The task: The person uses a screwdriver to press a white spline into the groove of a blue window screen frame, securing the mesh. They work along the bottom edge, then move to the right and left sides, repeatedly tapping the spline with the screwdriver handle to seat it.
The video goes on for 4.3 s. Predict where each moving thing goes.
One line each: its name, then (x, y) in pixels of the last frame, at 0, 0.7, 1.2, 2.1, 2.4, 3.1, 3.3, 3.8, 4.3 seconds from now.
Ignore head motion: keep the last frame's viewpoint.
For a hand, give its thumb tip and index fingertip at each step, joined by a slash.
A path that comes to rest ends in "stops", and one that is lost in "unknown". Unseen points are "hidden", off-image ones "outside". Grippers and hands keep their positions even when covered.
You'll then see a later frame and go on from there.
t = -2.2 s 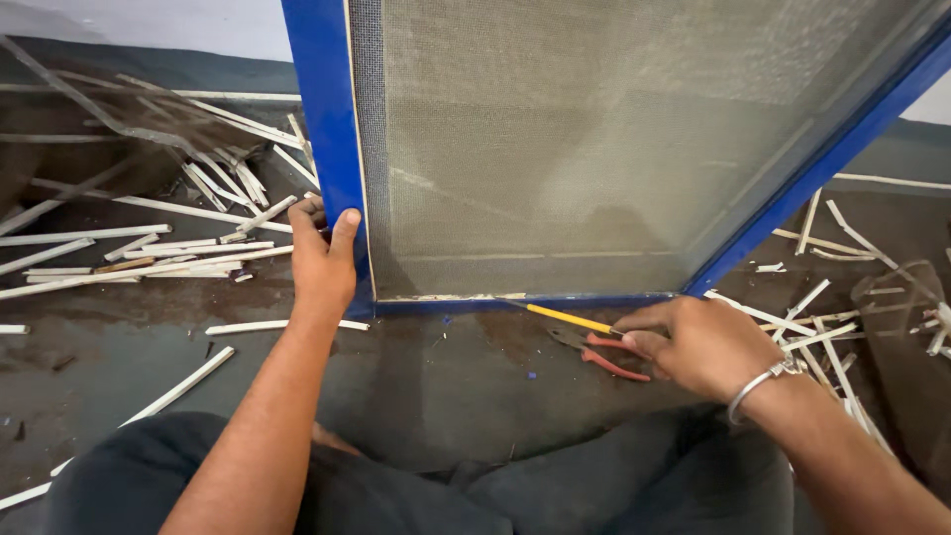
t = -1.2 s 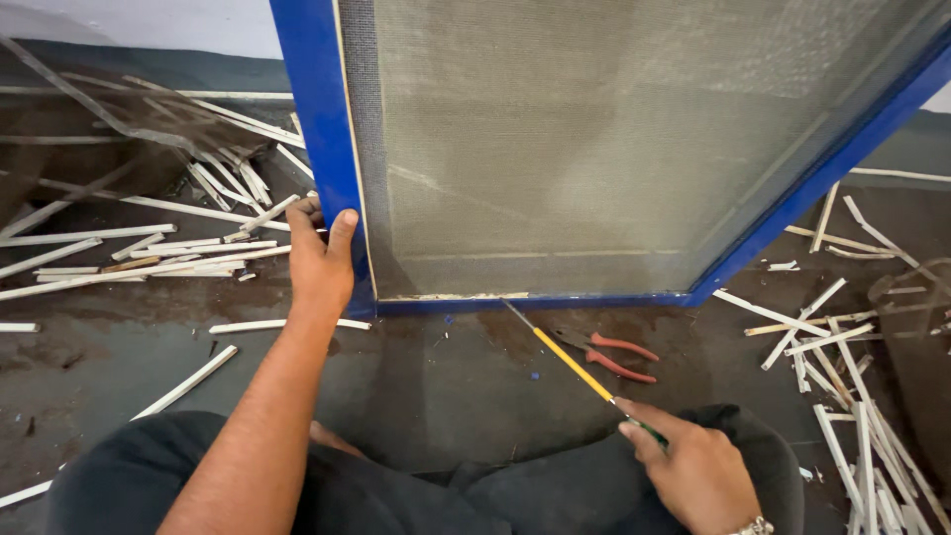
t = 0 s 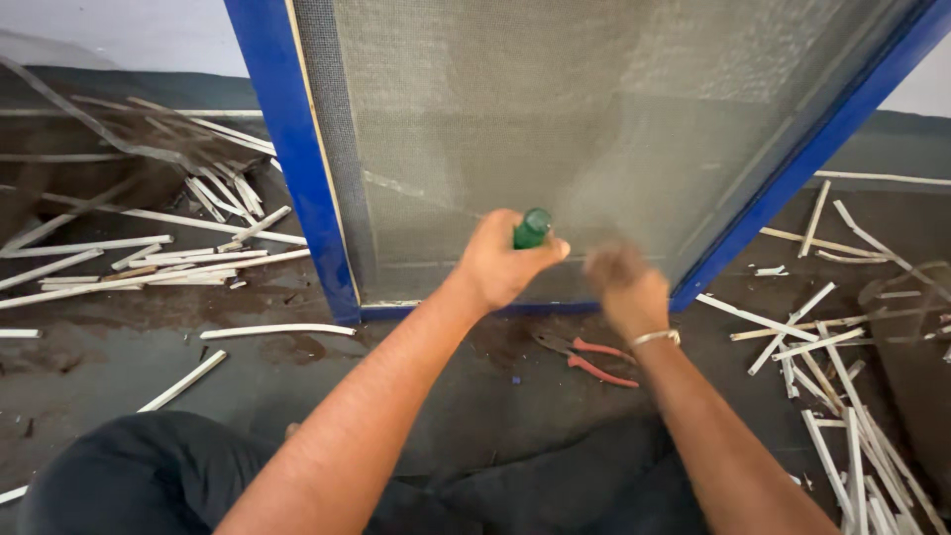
screwdriver with green handle and yellow shaft: (520, 253) (529, 235) (529, 230) (513, 217) (519, 225) (505, 298) (507, 342) (529, 418) (553, 312)
red-handled pliers: (584, 357) (677, 217) (830, 71) (604, 361) (579, 385) stops
left hand: (566, 251)/(535, 266) (566, 226)/(538, 247) (562, 220)/(532, 241) (548, 208)/(526, 231) (555, 219)/(539, 237) (459, 311)/(449, 291) stops
right hand: (592, 265)/(608, 267) (679, 262)/(688, 223) (658, 159)/(670, 141) (597, 380)/(594, 346) (576, 190)/(560, 170) (510, 292)/(503, 273) (524, 393)/(515, 379) (538, 474)/(532, 438) (562, 333)/(552, 330)

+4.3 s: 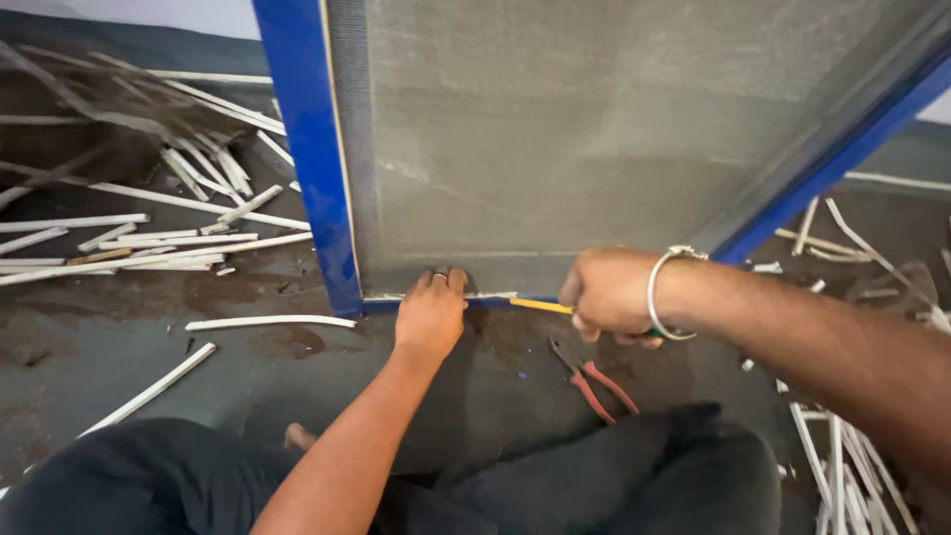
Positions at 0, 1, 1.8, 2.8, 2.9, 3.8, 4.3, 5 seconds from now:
screwdriver with green handle and yellow shaft: (572, 311) (572, 345) (521, 399) (544, 253) (535, 256) (605, 383) (644, 338) (641, 325)
blue window frame with mesh screen: (557, 149) (557, 149) (546, 132) (547, 137) (543, 134) (554, 137) (539, 153) (534, 161)
left hand: (461, 303)/(456, 282) (398, 277)/(372, 277) (375, 252)/(337, 248) (377, 255)/(354, 253) (379, 257)/(357, 253) (366, 256)/(336, 263) (358, 262)/(326, 262) (353, 261)/(317, 251)
right hand: (583, 333)/(570, 328) (599, 369)/(588, 354) (529, 430)/(524, 460) (563, 255)/(572, 260) (556, 253)/(564, 263) (643, 431)/(637, 410) (704, 365)/(681, 339) (703, 346)/(675, 319)

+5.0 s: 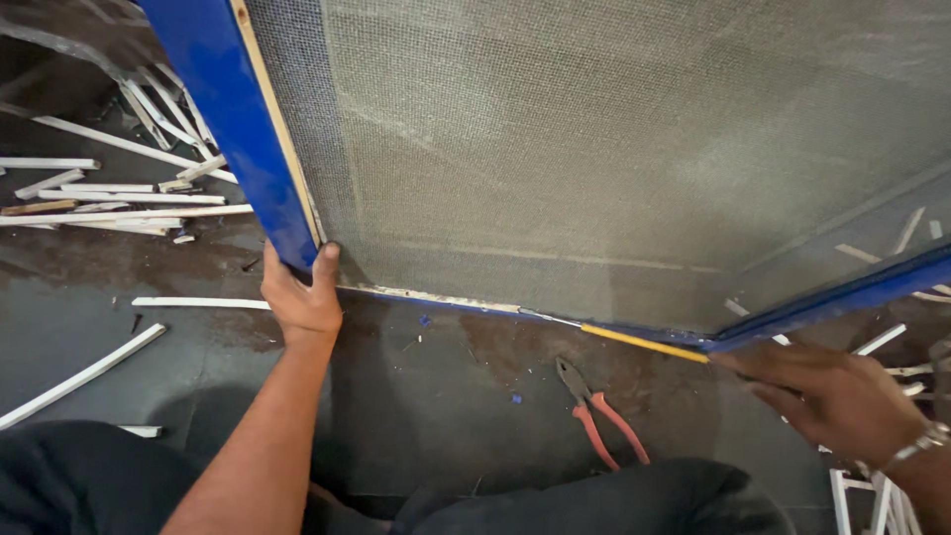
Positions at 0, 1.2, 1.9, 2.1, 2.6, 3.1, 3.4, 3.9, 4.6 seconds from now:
screwdriver with green handle and yellow shaft: (676, 352) (638, 325) (660, 315) (659, 315) (642, 302) (643, 280) (723, 214) (580, 331) (528, 313)
blue window frame with mesh screen: (572, 155) (581, 135) (587, 130) (590, 130) (581, 117) (603, 109) (635, 104) (645, 117) (652, 112)
left hand: (334, 244)/(295, 224) (327, 247)/(297, 230) (329, 244)/(298, 233) (331, 245)/(300, 234) (338, 242)/(303, 237) (356, 241)/(320, 238) (375, 239)/(335, 239) (276, 219)/(233, 219) (419, 267)/(400, 231)
right hand: (751, 394)/(721, 353) (687, 348)/(675, 321) (740, 350)/(719, 321) (722, 334)/(713, 314) (709, 317)/(688, 293) (731, 309)/(677, 271) (829, 282)/(783, 203) (641, 377)/(629, 329) (574, 336)/(589, 322)

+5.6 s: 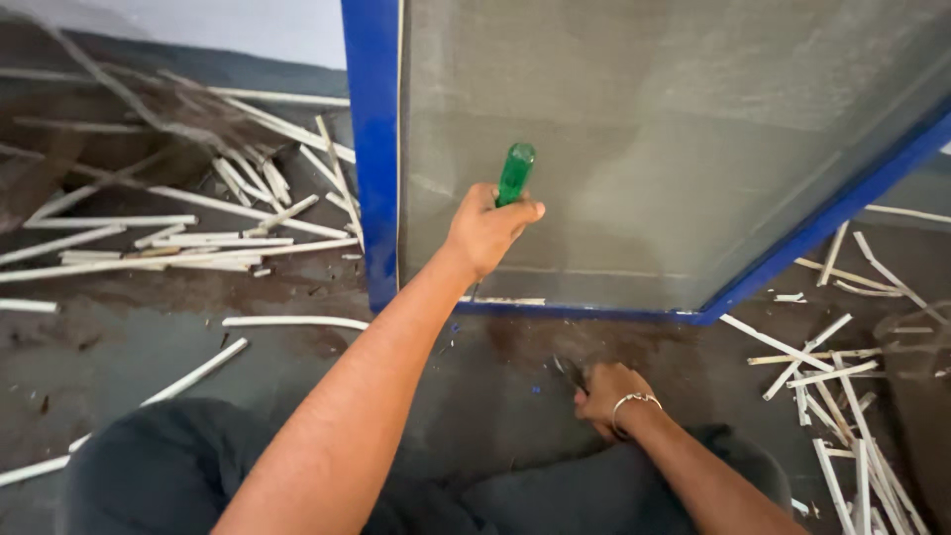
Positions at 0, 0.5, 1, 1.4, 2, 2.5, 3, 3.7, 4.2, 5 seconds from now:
screwdriver with green handle and yellow shaft: (501, 213) (515, 216) (513, 214) (510, 225) (514, 222) (498, 236) (482, 244) (483, 359) (537, 388) (486, 429)
red-handled pliers: (585, 389) (723, 184) (627, 153) (577, 198) (589, 291) (591, 369) stops
blue window frame with mesh screen: (602, 153) (602, 153) (602, 153) (602, 153) (602, 153) (602, 153) (590, 145) (579, 156) (590, 155) (585, 163)
left hand: (539, 209)/(514, 230) (548, 216)/(522, 239) (546, 211)/(520, 235) (544, 216)/(518, 239) (545, 218)/(524, 238) (475, 272)/(459, 254) (407, 284)/(393, 288) (412, 285)/(392, 290) stops
right hand: (584, 409)/(598, 399) (678, 226)/(675, 156) (643, 141)/(669, 96) (628, 194)/(613, 174) (606, 305)/(602, 294) (511, 164)/(497, 154) (479, 181)/(473, 191) (481, 443)/(476, 432) (570, 446)/(582, 404) (436, 517)/(442, 495)

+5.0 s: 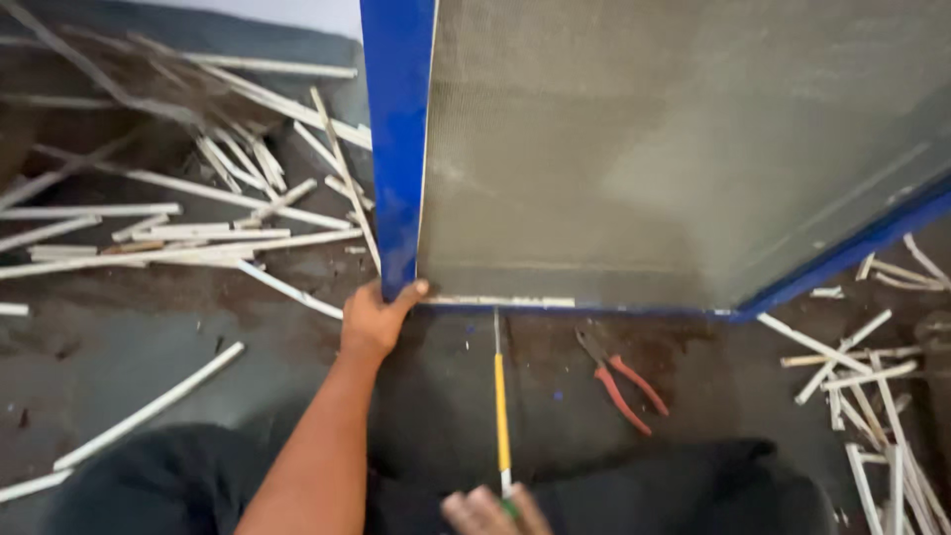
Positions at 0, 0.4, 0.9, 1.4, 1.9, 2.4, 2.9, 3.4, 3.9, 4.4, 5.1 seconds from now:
screwdriver with green handle and yellow shaft: (504, 438) (552, 429) (578, 420) (607, 390) (532, 431) (565, 421) (637, 402) (637, 376) (631, 313) (635, 314) (640, 312)
blue window frame with mesh screen: (630, 152) (639, 150) (644, 158) (653, 161) (653, 157) (660, 158) (662, 157) (651, 154) stops
left hand: (421, 284)/(401, 290) (422, 287)/(403, 292) (427, 285)/(405, 294) (430, 284)/(407, 289) (429, 284)/(407, 287) (433, 282)/(407, 286) (435, 282)/(409, 287) (439, 283)/(412, 288) (446, 286)/(413, 292) stops
right hand: (450, 529)/(456, 507) (590, 391)/(593, 371) (601, 462)/(598, 432) (631, 422)/(633, 405) (567, 476)/(539, 482) (588, 462)/(574, 469) (676, 446)/(671, 413) (672, 400)/(661, 376) (679, 312)/(661, 313) (687, 305)/(675, 307) (690, 307)/(676, 307)

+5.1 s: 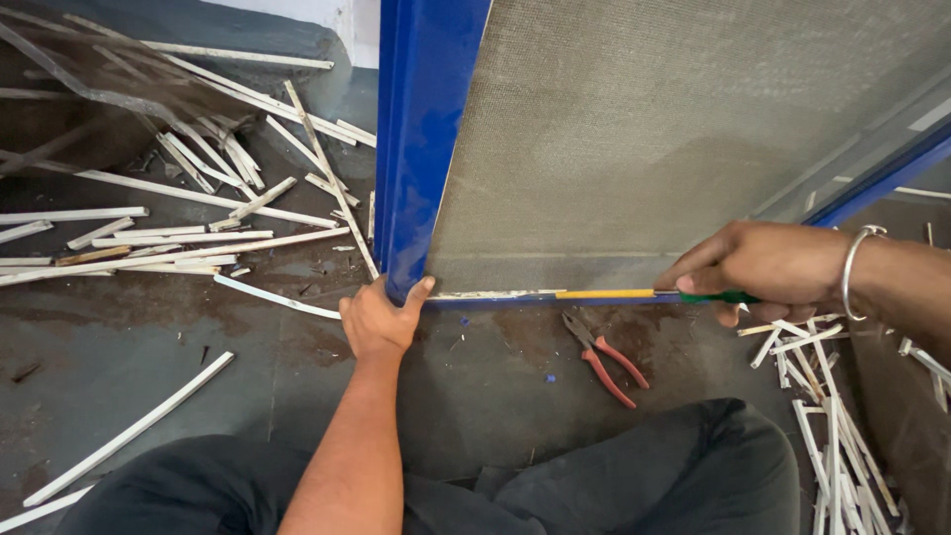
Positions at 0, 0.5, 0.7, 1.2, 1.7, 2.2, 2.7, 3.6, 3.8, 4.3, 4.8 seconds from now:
screwdriver with green handle and yellow shaft: (632, 294) (625, 276) (599, 250) (625, 359) (617, 371) (616, 352) (610, 317) (561, 319) (566, 310) (572, 296) (550, 303)
blue window frame with mesh screen: (639, 147) (636, 148) (635, 150) (646, 144) (640, 141) (619, 144) (586, 152) (588, 144) (585, 150) (601, 137) (599, 137)
left hand: (435, 280)/(402, 293) (439, 281)/(401, 287) (439, 286)/(400, 293) (438, 284)/(392, 286) (430, 281)/(395, 287) (423, 283)/(393, 288) (407, 287)/(384, 300) stops
right hand: (675, 286)/(659, 288) (668, 251)/(654, 265) (637, 217)/(667, 243) (660, 376)/(653, 370) (640, 401)/(637, 389) (656, 360)/(640, 348) (662, 335)/(648, 324) (605, 337)/(587, 316) (600, 317)/(586, 301) (610, 298)/(598, 292) (573, 275)/(581, 286)

